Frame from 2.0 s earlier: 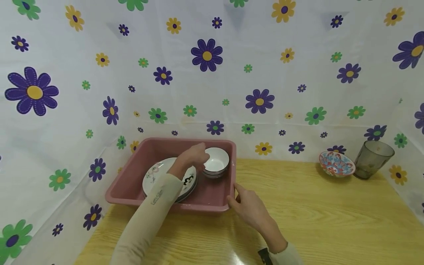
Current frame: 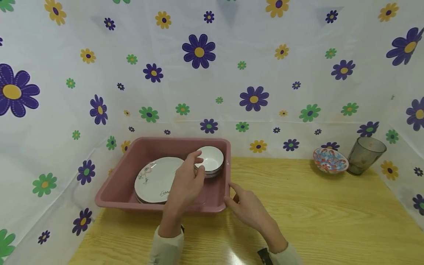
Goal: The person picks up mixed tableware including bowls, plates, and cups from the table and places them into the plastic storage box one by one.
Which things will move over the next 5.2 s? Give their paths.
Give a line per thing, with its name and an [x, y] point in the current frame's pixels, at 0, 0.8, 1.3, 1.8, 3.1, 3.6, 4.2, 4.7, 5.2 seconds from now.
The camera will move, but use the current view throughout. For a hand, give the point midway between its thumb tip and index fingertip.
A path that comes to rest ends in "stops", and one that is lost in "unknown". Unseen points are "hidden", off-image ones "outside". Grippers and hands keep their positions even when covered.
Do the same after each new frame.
left hand: [196, 157] [199, 159] [200, 160] [204, 162] [219, 170] [227, 176] stops
right hand: [219, 186] [220, 185] [220, 185] [225, 184] [314, 173] [333, 175] [333, 178] [327, 174] [326, 169]

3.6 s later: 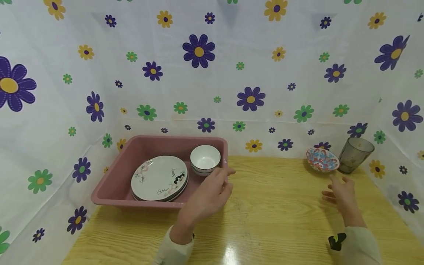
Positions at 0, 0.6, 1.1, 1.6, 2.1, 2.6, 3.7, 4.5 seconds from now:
right hand: [325, 173] [325, 176] [320, 173] [318, 168] [316, 166] [315, 165] [316, 170] [317, 166]

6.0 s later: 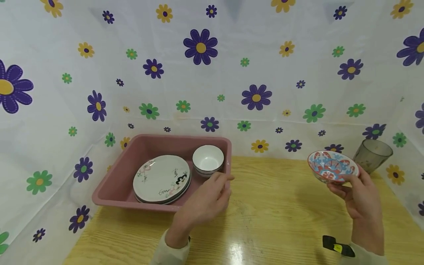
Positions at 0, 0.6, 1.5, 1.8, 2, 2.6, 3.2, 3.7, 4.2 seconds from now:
red and blue patterned bowl: [333, 166] [324, 167] [309, 166] [301, 164] [294, 163] [281, 166] [261, 173] [253, 178] [255, 180]
left hand: [224, 180] [224, 179] [224, 177] [223, 177] [223, 177] [221, 169] [223, 161] [225, 163] [226, 168]
right hand: [330, 163] [322, 164] [308, 163] [300, 162] [294, 161] [285, 161] [268, 165] [261, 168] [261, 170]

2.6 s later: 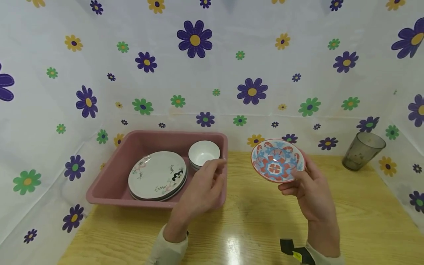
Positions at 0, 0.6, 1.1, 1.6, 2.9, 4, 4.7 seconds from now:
red and blue patterned bowl: [278, 160] [257, 168] [250, 174] [251, 175] [238, 170] [215, 151] [204, 144]
left hand: [218, 165] [219, 157] [222, 159] [223, 164] [211, 161] [190, 150] [183, 147]
right hand: [281, 156] [265, 160] [257, 163] [258, 165] [248, 161] [222, 174] [191, 199]

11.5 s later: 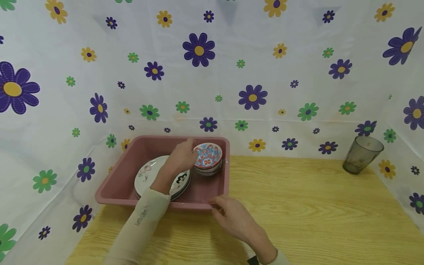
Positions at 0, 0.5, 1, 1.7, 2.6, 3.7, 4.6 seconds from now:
left hand: [191, 146] [193, 153] [196, 165] [205, 170] [211, 172] [217, 177] [228, 194]
right hand: [204, 201] [205, 198] [212, 192] [229, 180] [262, 170] [351, 155] [359, 148]

